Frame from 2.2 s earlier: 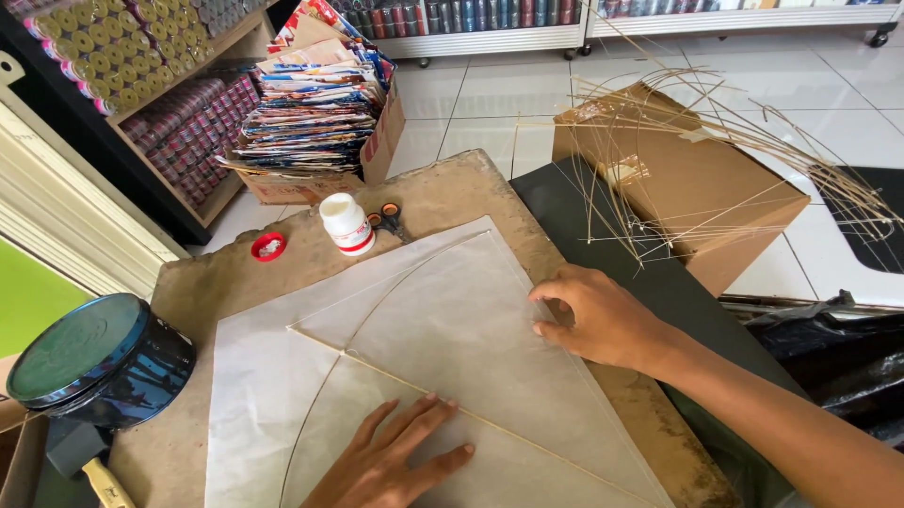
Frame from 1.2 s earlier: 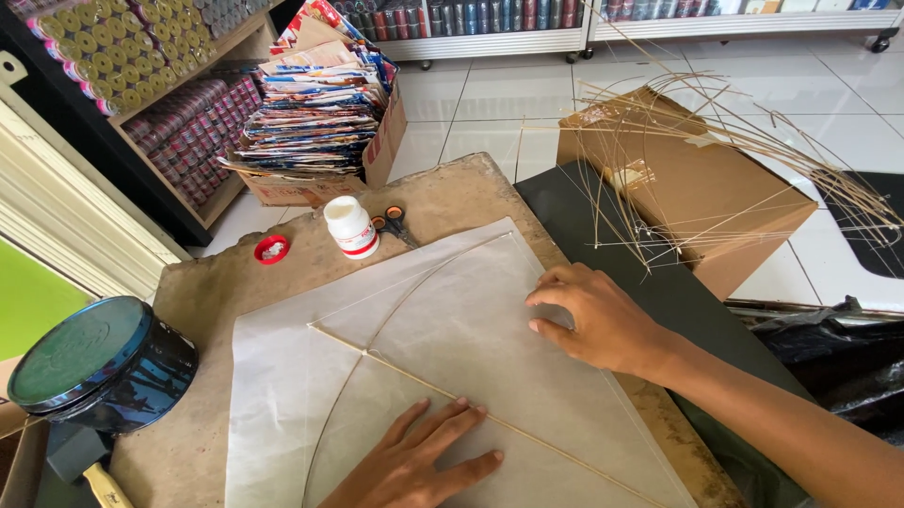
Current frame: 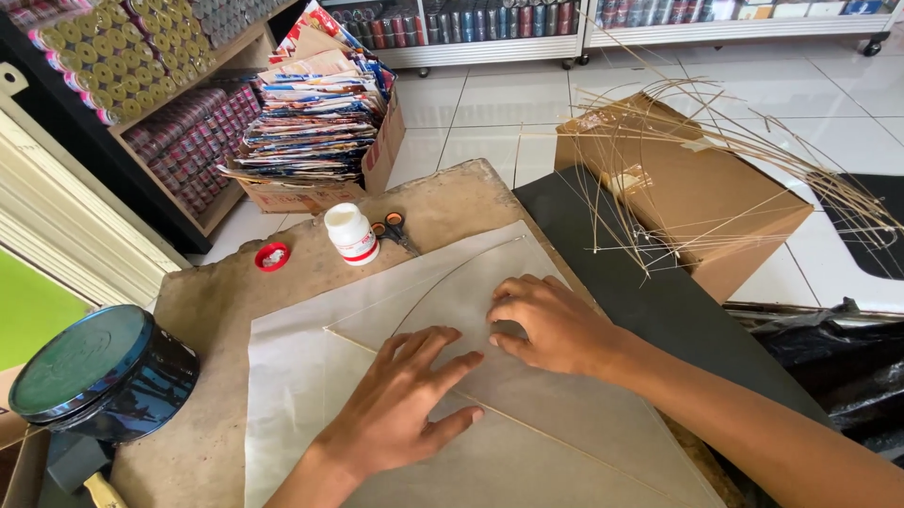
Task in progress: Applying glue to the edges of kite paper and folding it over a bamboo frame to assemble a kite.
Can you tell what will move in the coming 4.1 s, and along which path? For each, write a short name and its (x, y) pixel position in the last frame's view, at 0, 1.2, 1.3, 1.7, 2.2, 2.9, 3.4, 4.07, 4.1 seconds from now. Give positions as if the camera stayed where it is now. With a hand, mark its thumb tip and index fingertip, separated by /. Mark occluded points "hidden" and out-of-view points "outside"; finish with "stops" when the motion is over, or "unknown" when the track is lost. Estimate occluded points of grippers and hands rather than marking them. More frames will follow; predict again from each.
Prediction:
white translucent kite paper: (458, 388) (466, 393) (468, 392) (469, 391) (469, 389) (468, 389) (466, 388) (438, 373) (438, 373)
left hand: (477, 414)/(479, 361) (490, 433)/(493, 339) (491, 432)/(494, 339) (495, 431)/(493, 340) (498, 426)/(493, 337) (499, 406)/(493, 333) (496, 406)/(489, 330) (345, 294)/(334, 284) (340, 296)/(330, 286)
right hand: (492, 341)/(492, 329) (500, 340)/(496, 323) (500, 340)/(495, 323) (501, 339)/(497, 321) (502, 337)/(496, 317) (505, 336)/(498, 318) (490, 318)/(485, 307) (371, 252)/(364, 216) (367, 249)/(358, 212)

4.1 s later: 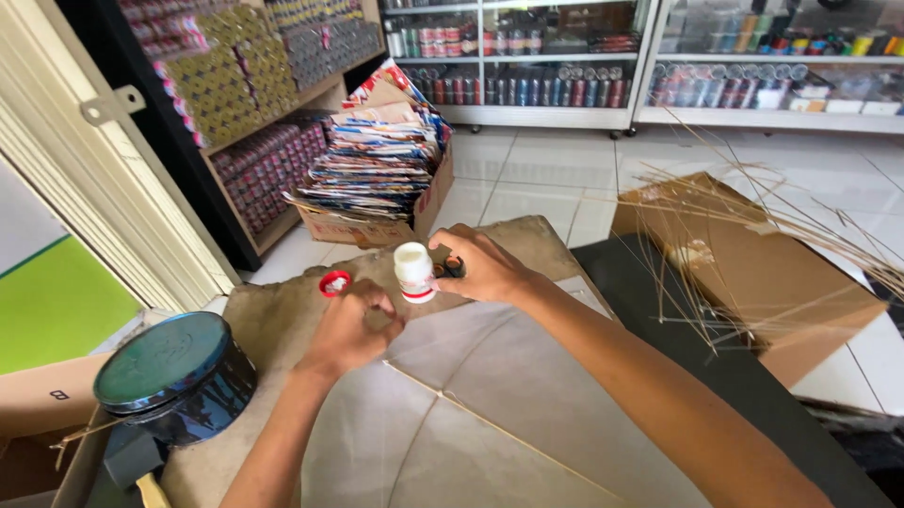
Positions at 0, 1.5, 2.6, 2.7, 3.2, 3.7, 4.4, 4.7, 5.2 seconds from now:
left hand: (402, 328)/(393, 317) (407, 372)/(392, 334) (405, 370)/(390, 336) (404, 370)/(390, 336) (406, 371)/(390, 337) (410, 371)/(393, 336) (513, 391)/(511, 331) (554, 387)/(545, 313) (569, 393)/(560, 307)
right hand: (435, 287)/(431, 251) (423, 282)/(405, 254) (423, 280)/(411, 259) (425, 277)/(410, 258) (426, 278)/(404, 243) (450, 297)/(448, 253) (574, 344)/(581, 298) (578, 342)/(590, 298) (570, 328)/(588, 293)

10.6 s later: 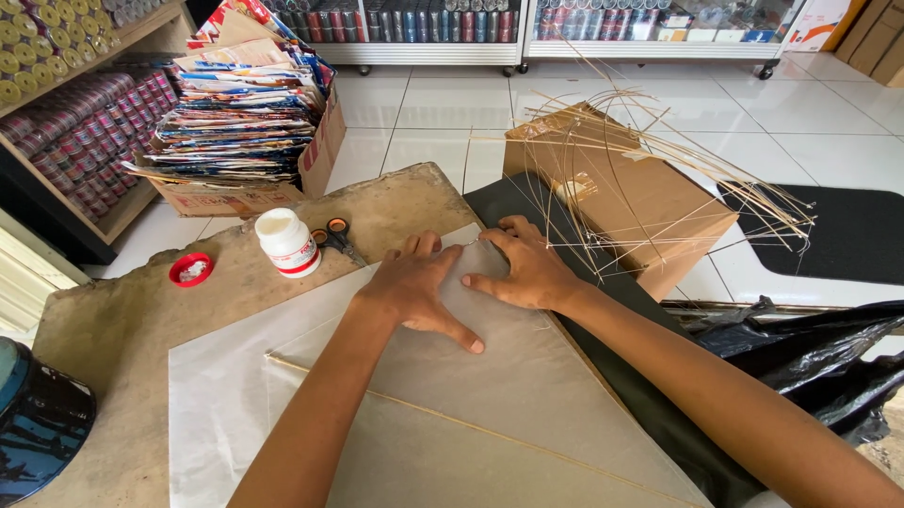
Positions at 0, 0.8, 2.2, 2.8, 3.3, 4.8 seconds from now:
left hand: (486, 354)/(460, 254) (486, 355)/(461, 253) (486, 356)/(459, 256) (488, 359)/(463, 258) (490, 360)/(461, 260) (480, 363)/(469, 235)
right hand: (461, 283)/(482, 240) (461, 284)/(483, 242) (483, 307)/(501, 266) (461, 286)/(485, 243) (482, 310)/(500, 265) (466, 293)/(487, 246)

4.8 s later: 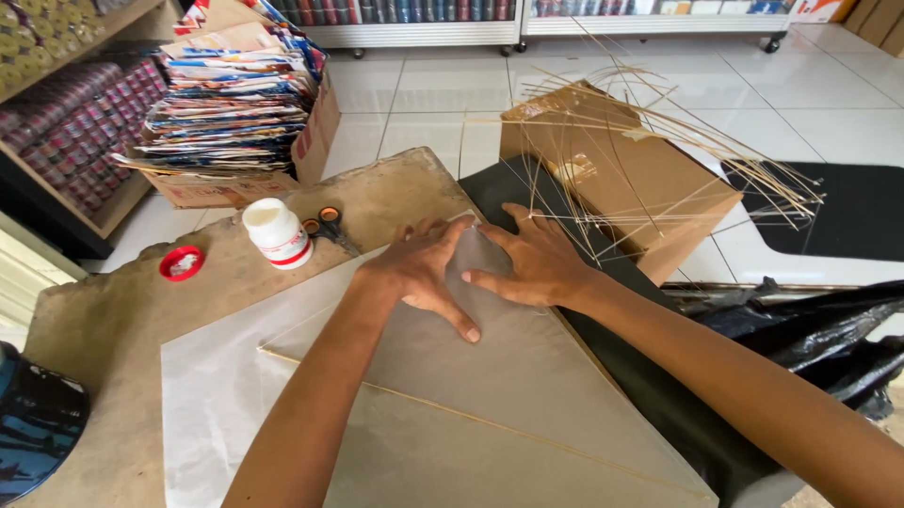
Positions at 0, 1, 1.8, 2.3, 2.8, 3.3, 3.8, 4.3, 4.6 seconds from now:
left hand: (476, 351)/(463, 220) (482, 349)/(467, 227) (470, 347)/(445, 254) (470, 349)/(446, 256) (396, 444)/(397, 320) (349, 450)/(331, 306) (358, 450)/(342, 308) (366, 445)/(353, 309) (383, 433)/(361, 300)
right hand: (461, 280)/(483, 231) (463, 288)/(470, 271) (290, 241)/(273, 219) (295, 234)/(270, 217) (295, 243)/(268, 217) (296, 244)/(270, 211) (299, 246)/(268, 205) (320, 253)/(298, 202) (451, 299)/(443, 254)

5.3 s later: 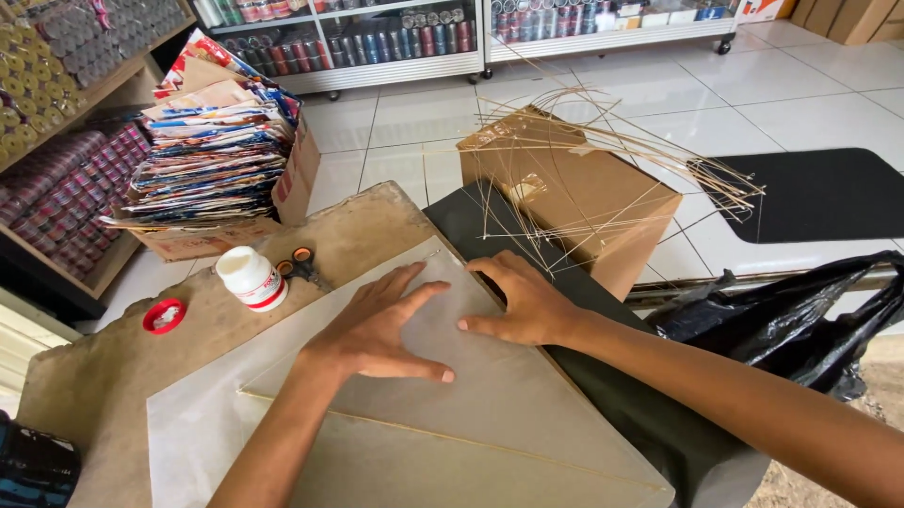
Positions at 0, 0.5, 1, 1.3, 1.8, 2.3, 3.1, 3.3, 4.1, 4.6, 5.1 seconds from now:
left hand: (451, 389)/(446, 292) (455, 392)/(452, 274) (456, 389)/(452, 276) (457, 389)/(454, 277) (458, 392)/(455, 276) (459, 391)/(446, 271) (460, 385)/(438, 269) (462, 378)/(436, 267) (459, 374)/(432, 266) (460, 379)/(428, 268) (458, 369)/(421, 270)

